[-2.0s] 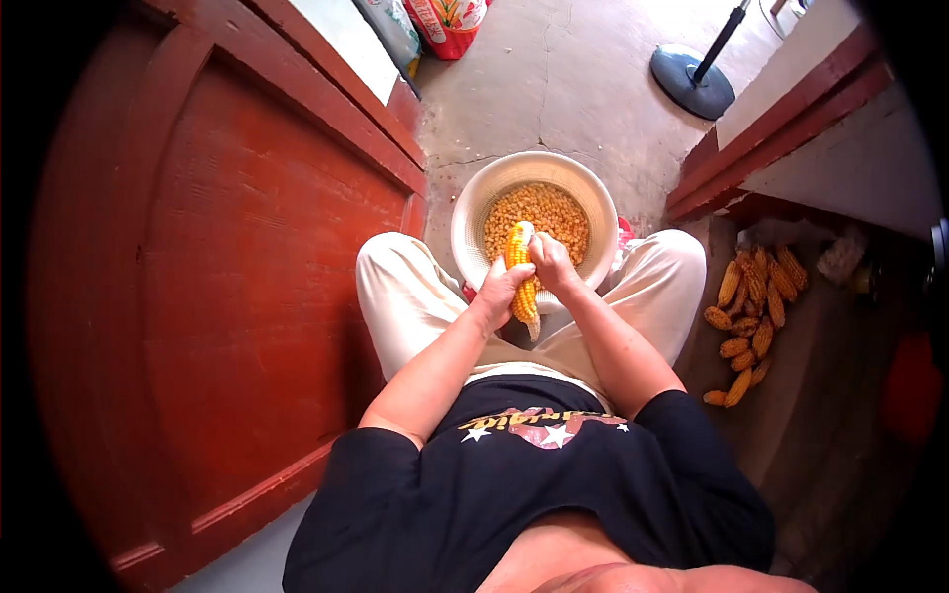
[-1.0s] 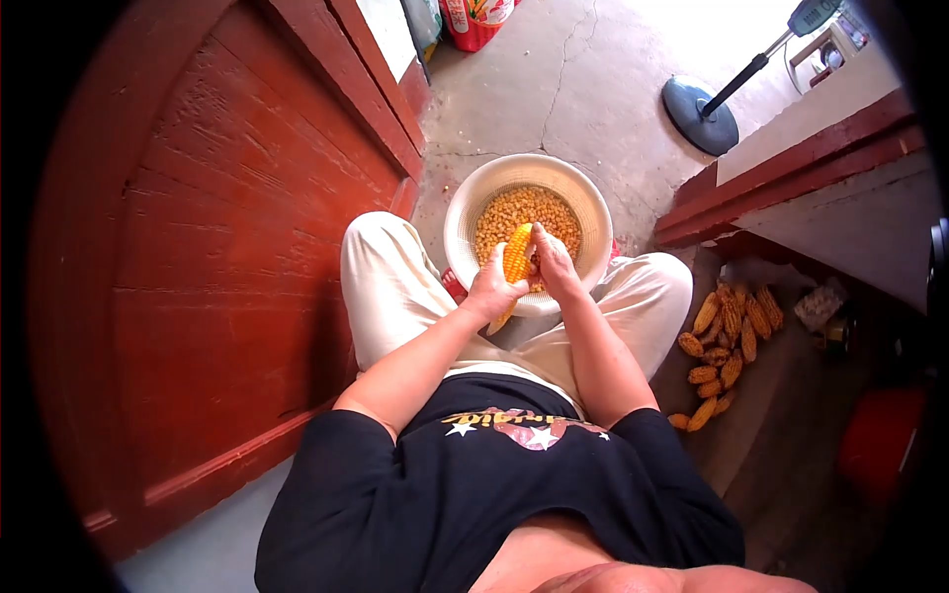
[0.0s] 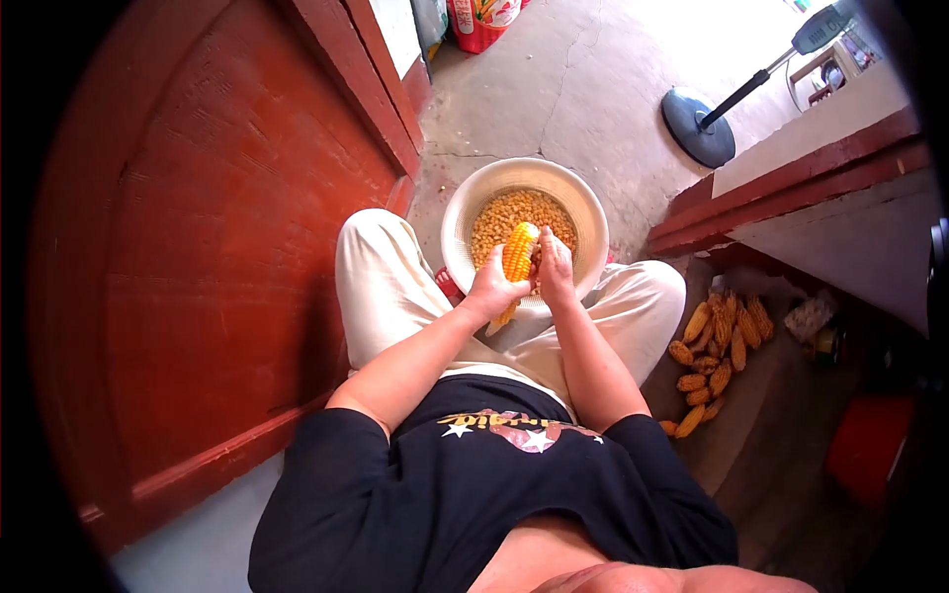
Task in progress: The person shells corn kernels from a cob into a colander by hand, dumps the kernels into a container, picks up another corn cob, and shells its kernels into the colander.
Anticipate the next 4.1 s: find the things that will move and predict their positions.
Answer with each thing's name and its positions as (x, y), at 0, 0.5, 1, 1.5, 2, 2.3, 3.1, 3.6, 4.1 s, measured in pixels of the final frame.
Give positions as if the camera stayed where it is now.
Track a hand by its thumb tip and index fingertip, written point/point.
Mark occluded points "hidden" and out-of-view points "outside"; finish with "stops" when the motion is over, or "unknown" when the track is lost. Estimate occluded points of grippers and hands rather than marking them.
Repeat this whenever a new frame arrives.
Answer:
left hand: (534, 282)/(512, 248) (532, 287)/(520, 251) (531, 281)/(525, 251) (534, 287)/(515, 250) (526, 293)/(500, 247) (532, 294)/(502, 249) (524, 299)/(504, 246) (530, 291)/(502, 241) (519, 291)/(505, 245)
right hand: (544, 231)/(530, 242) (537, 234)/(530, 244) (530, 237)/(525, 243) (525, 239)/(524, 244) (538, 228)/(522, 245) (539, 233)/(533, 240) (541, 226)/(527, 242) (541, 230)/(531, 245) (527, 241)/(522, 246)

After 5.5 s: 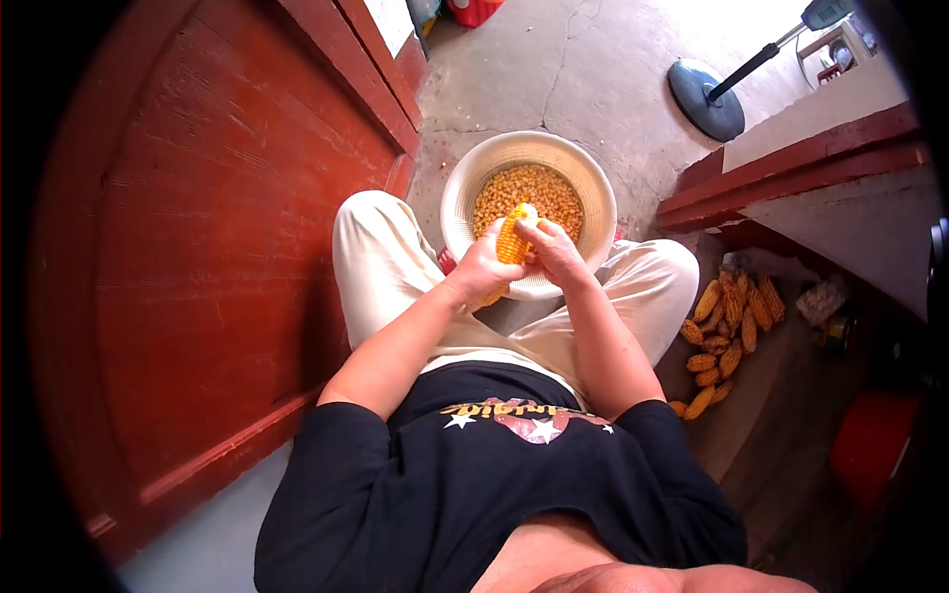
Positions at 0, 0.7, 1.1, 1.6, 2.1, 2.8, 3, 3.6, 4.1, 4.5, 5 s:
left hand: (527, 267)/(514, 217) (511, 263)/(510, 227) (526, 264)/(526, 231) (519, 272)/(503, 219) stops
right hand: (521, 224)/(516, 224) (521, 224)/(512, 234) (519, 222)/(513, 232) (542, 206)/(527, 220) (540, 207)/(532, 221) (531, 212)/(532, 222) (525, 222)/(530, 226) (524, 227)/(522, 234) stops

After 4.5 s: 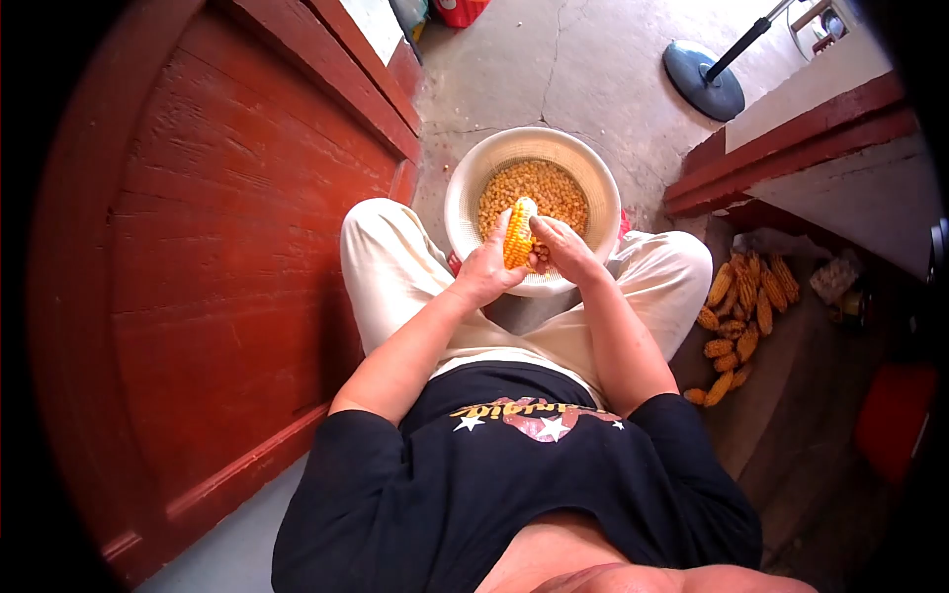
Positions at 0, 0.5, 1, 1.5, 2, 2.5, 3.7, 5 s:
left hand: (525, 268)/(503, 208) (520, 270)/(503, 211) (533, 275)/(516, 214) (538, 269)/(514, 213) (530, 273)/(509, 216) (524, 267)/(506, 207) (527, 276)/(513, 227) (511, 269)/(498, 213)
right hand: (529, 223)/(523, 233) (526, 229)/(522, 232) (541, 207)/(547, 212) (533, 210)/(537, 215) (522, 223)/(521, 226) (528, 219)/(522, 225) (529, 228)/(529, 211) (528, 199)/(524, 214)

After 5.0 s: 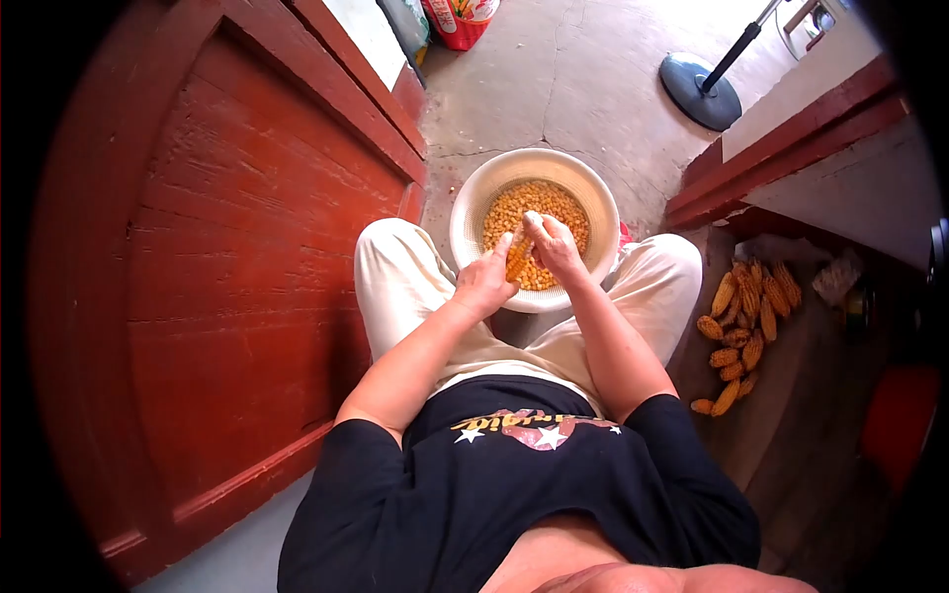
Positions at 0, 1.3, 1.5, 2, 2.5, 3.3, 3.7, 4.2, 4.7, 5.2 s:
yellow corn cob: (517, 258) (519, 252) (516, 252) (522, 250) (520, 251) (534, 248) (540, 252) stops
left hand: (515, 285)/(502, 232) (517, 273)/(509, 238) (518, 273)/(515, 239) (525, 273)/(519, 235) (527, 274)/(514, 244) (536, 227)/(529, 232) (536, 228)/(535, 235) (536, 230)/(533, 243) (531, 229)/(538, 245) (525, 228)/(537, 243)
right hand: (529, 218)/(526, 232) (523, 229)/(520, 239) (529, 229)/(522, 243) (537, 225)/(528, 235) (526, 238)/(524, 251) (541, 251)/(529, 253) (547, 252)/(529, 260) (535, 258)/(535, 266) (528, 266)/(538, 267) (526, 269)/(537, 267)

